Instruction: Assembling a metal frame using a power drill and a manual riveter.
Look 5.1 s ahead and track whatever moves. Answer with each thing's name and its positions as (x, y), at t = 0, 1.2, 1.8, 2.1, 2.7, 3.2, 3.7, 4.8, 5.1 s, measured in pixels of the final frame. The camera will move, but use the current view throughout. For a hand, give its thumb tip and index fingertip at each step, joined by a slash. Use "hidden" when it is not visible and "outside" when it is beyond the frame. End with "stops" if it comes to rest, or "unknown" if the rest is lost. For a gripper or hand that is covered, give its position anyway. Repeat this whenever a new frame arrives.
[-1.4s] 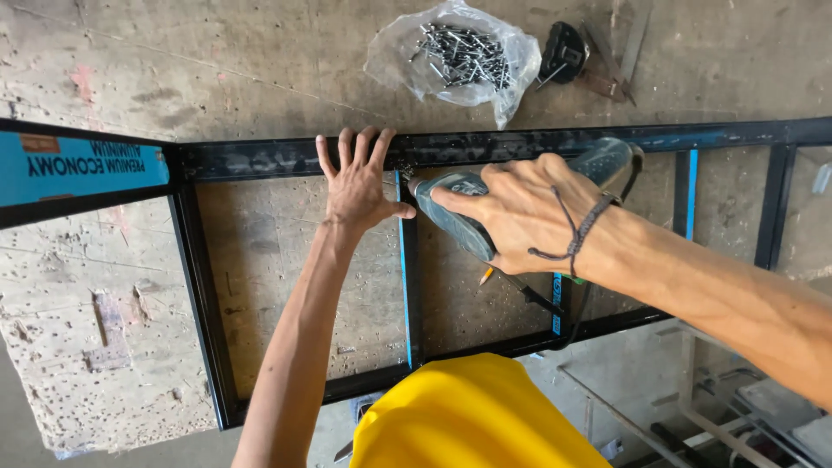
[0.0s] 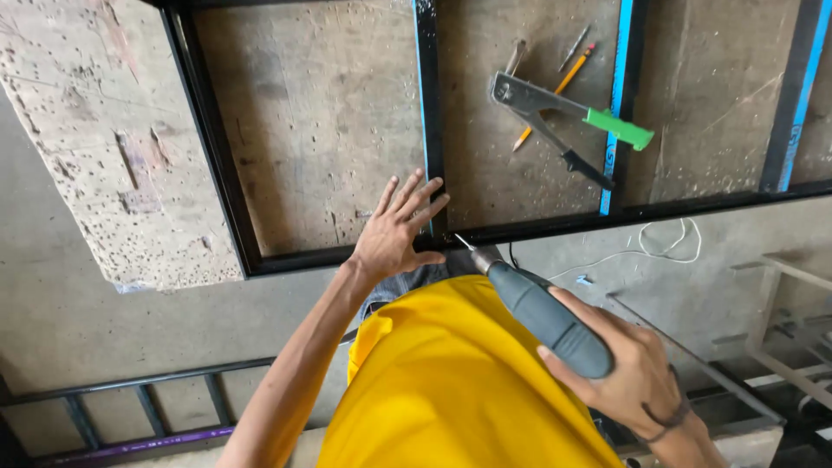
gray-blue power drill: (553, 322) (505, 322) (502, 322) (502, 320) (483, 312) (477, 312) (483, 307) (478, 295) (477, 292)
right hand: (547, 351)/(557, 290) (505, 352)/(504, 290) (502, 352)/(501, 289) (501, 350)/(500, 286) (484, 345)/(480, 273) (478, 354)/(471, 276) (485, 351)/(470, 267) (488, 336)/(461, 263) (474, 343)/(459, 264)

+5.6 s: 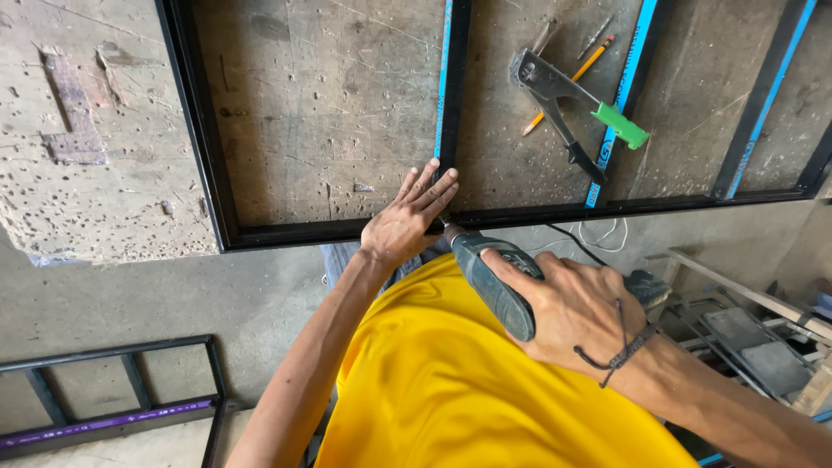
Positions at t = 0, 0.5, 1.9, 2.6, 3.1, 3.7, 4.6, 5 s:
right hand: (495, 336)/(484, 253) (524, 323)/(486, 253) (523, 302)/(469, 248) (512, 306)/(472, 247) (535, 307)/(475, 249) (540, 306)/(471, 252) (533, 297)/(470, 252) (537, 298)/(469, 256)

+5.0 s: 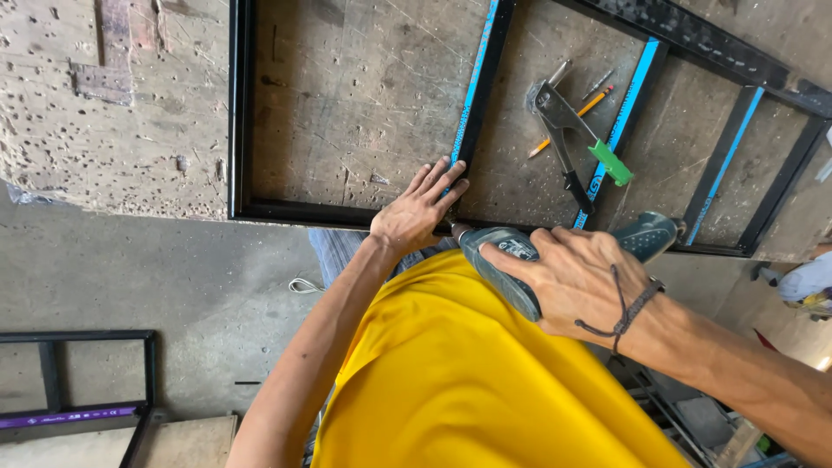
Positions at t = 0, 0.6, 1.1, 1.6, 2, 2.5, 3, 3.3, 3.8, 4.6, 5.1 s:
gray-blue power drill: (515, 266) (512, 259) (513, 262) (513, 259) (514, 260) (515, 257) (687, 289) (679, 267) (670, 186) (662, 191) (662, 191)
green-handled hand riveter: (568, 134) (568, 134) (568, 134) (568, 134) (568, 134) (568, 134) (568, 134) (568, 134) (568, 134) (570, 143) (663, 197)
left hand: (436, 240)/(466, 182) (434, 238)/(465, 184) (436, 238)/(465, 183) (437, 239)/(466, 183) (435, 238)/(466, 183) (436, 237)/(466, 181) (463, 238)/(468, 182) (462, 222)/(477, 187) outside outside (597, 88)/(583, 103)
right hand: (542, 293)/(483, 247) (527, 306)/(481, 240) (535, 306)/(482, 242) (531, 303)/(482, 241) (535, 305)/(483, 242) (524, 298)/(484, 240) (747, 375)/(696, 259) (653, 290)/(674, 262) (641, 192)/(694, 188) (563, 161)/(572, 148) (686, 204)/(618, 182)

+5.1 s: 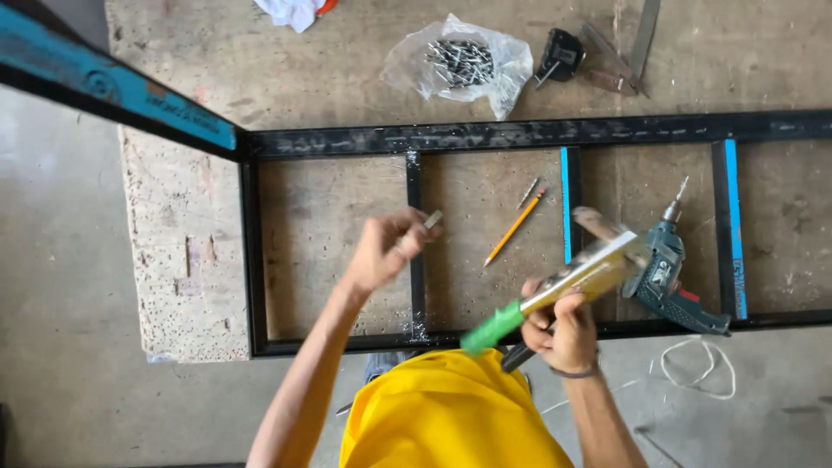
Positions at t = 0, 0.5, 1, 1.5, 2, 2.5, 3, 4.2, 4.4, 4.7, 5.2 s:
green-handled hand riveter: (572, 289) (498, 306) (499, 309) (448, 289) (438, 270) (457, 242) (469, 186) (470, 173) (471, 169) (469, 177) (465, 176)
small blind rivet: (433, 218) (433, 273) (421, 282) (397, 233) (418, 212) (413, 178) (415, 158) hidden hidden hidden hidden
left hand: (425, 231)/(428, 240) (422, 286)/(414, 299) (411, 290)/(405, 303) (402, 243)/(382, 217) (448, 279)/(382, 201) (436, 223)/(396, 171) (416, 194)/(376, 122) stops
right hand: (577, 294)/(522, 283) (506, 314)/(461, 326) (501, 324)/(466, 335) (432, 314)/(438, 322) (423, 306)/(422, 308) (433, 260)/(443, 262) (453, 196)/(472, 192) (486, 179)/(474, 168) (451, 194)/(475, 175) (454, 190)/(470, 191) (470, 196)/(471, 193)

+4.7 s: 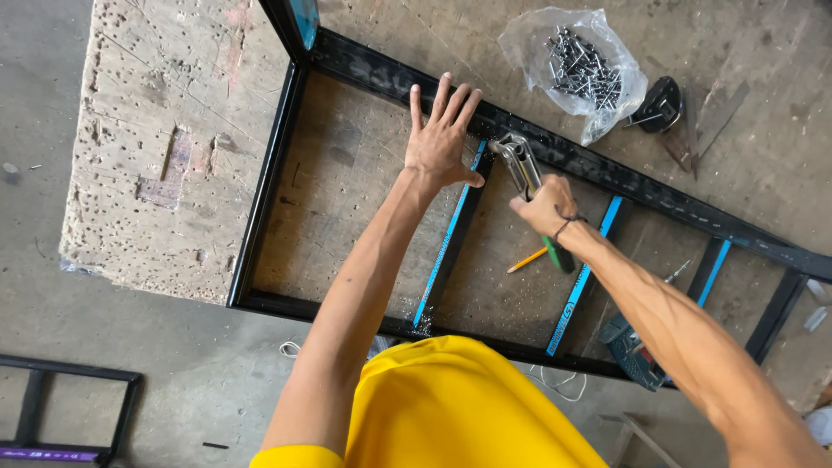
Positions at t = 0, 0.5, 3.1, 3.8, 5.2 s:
green-handled hand riveter: (533, 189) (545, 193) hidden (555, 346) (535, 346)
small blind rivet: hidden hidden hidden (610, 338) (511, 237)
left hand: (482, 188)/(478, 89) (484, 187)/(480, 89) (570, 54)/(563, 54) (605, 326)/(564, 328) (556, 381)/(515, 276)
right hand: (517, 197)/(534, 205) (552, 220)/(546, 214) unknown

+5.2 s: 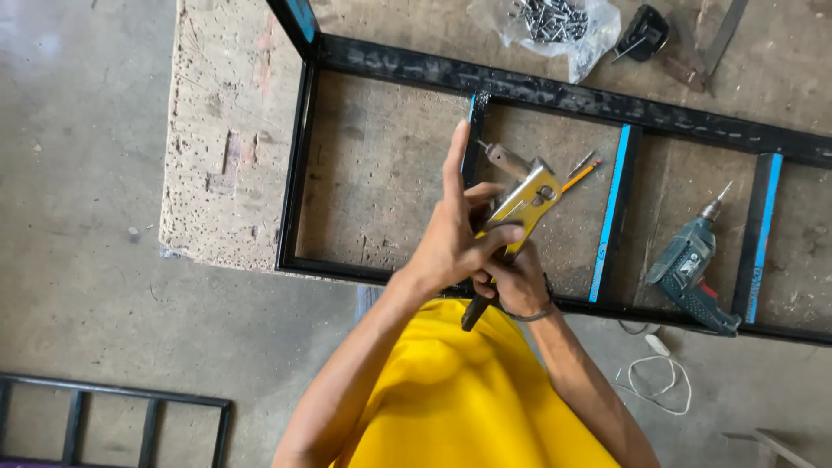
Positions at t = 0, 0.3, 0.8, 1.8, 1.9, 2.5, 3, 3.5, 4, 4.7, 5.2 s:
green-handled hand riveter: (512, 224) (506, 210) (510, 301) (496, 289) (497, 291) (504, 291) (495, 288) (504, 295) (497, 296) (499, 293) (566, 386)
small blind rivet: (482, 144) (472, 131) (453, 264) hidden hidden hidden hidden hidden hidden hidden hidden
left hand: (521, 231)/(451, 128) (507, 215)/(455, 119) (437, 299)/(468, 242) stops
right hand: (473, 251)/(472, 260) (466, 244)/(475, 250) (494, 309)/(519, 324) (495, 303)/(510, 300) (494, 305)/(512, 298) (497, 315)/(515, 303) (502, 307)/(507, 287) (517, 313)/(521, 295) (495, 309)/(507, 300) (510, 315)/(517, 291) (564, 403)/(581, 409)

